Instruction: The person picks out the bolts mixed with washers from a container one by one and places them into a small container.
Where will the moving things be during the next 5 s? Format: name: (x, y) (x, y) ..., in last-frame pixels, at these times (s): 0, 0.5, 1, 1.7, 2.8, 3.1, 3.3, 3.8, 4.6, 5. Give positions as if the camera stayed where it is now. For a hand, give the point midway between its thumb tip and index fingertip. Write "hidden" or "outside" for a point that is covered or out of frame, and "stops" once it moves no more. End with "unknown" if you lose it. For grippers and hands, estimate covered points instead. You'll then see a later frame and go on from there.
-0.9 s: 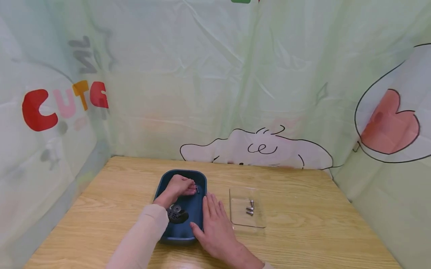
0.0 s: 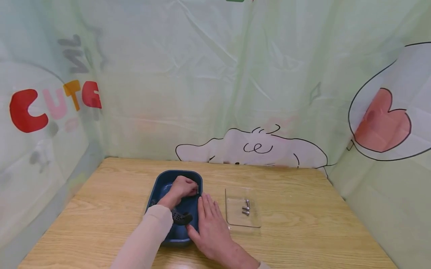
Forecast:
silver bolt: (197, 191) (197, 192) (198, 193) (197, 191) (203, 185) (209, 186) (213, 187) (223, 190) (235, 197) (239, 200)
left hand: (207, 185) (209, 189) (209, 190) (208, 187) (215, 179) (221, 180) (225, 181) (236, 185) (246, 191) (250, 193)

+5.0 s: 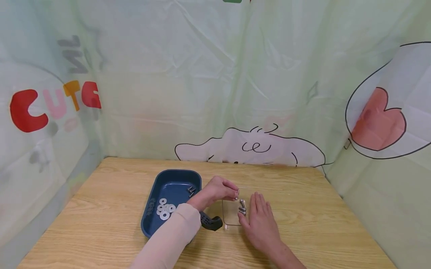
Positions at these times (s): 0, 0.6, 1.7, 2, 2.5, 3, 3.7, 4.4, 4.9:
left hand: (248, 192) (246, 192) (230, 182) (222, 179) (211, 178) (202, 182) (198, 187) (200, 191) (204, 192)

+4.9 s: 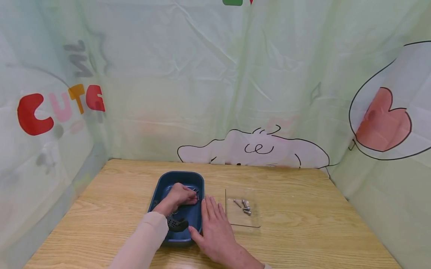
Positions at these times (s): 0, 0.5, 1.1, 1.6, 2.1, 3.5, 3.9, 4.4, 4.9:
silver bolt: (196, 194) (199, 195) (199, 196) (199, 197) (199, 195) (212, 189) (219, 188) (232, 193) (238, 197)
left hand: (206, 194) (208, 193) (209, 193) (209, 193) (209, 191) (223, 184) (230, 184) (242, 188) (249, 192)

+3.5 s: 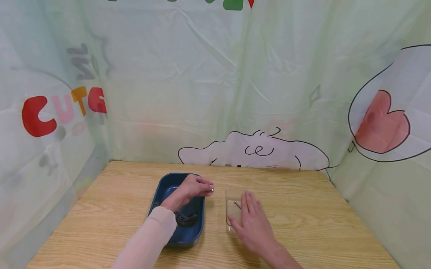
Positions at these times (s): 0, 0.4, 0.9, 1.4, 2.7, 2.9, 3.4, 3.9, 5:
silver bolt: (212, 190) (220, 190) (232, 195) (238, 198) (231, 207) stops
left hand: (223, 185) (231, 186) (243, 190) (249, 194) (246, 192) (242, 189) (227, 183) (212, 183) (199, 185)

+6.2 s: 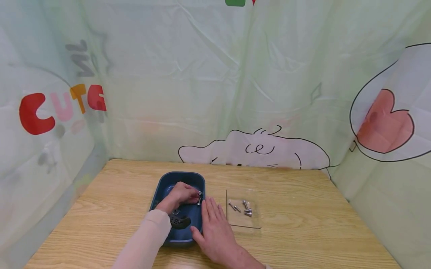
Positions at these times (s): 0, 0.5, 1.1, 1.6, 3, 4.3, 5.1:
silver bolt: (199, 193) (199, 194) (200, 196) (200, 196) (209, 188) (231, 195) (241, 200)
left hand: (208, 192) (208, 191) (210, 191) (210, 191) (220, 183) (242, 189) (253, 195)

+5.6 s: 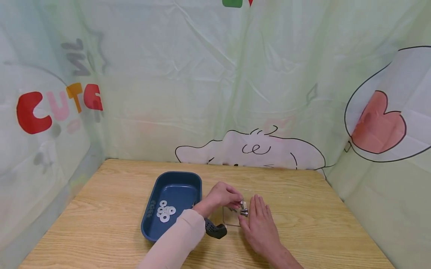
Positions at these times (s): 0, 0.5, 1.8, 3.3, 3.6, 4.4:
left hand: (252, 197) (249, 196) (219, 181) (202, 188) (200, 192) (201, 196)
right hand: (255, 206) (255, 206) (231, 202) (206, 211) unknown

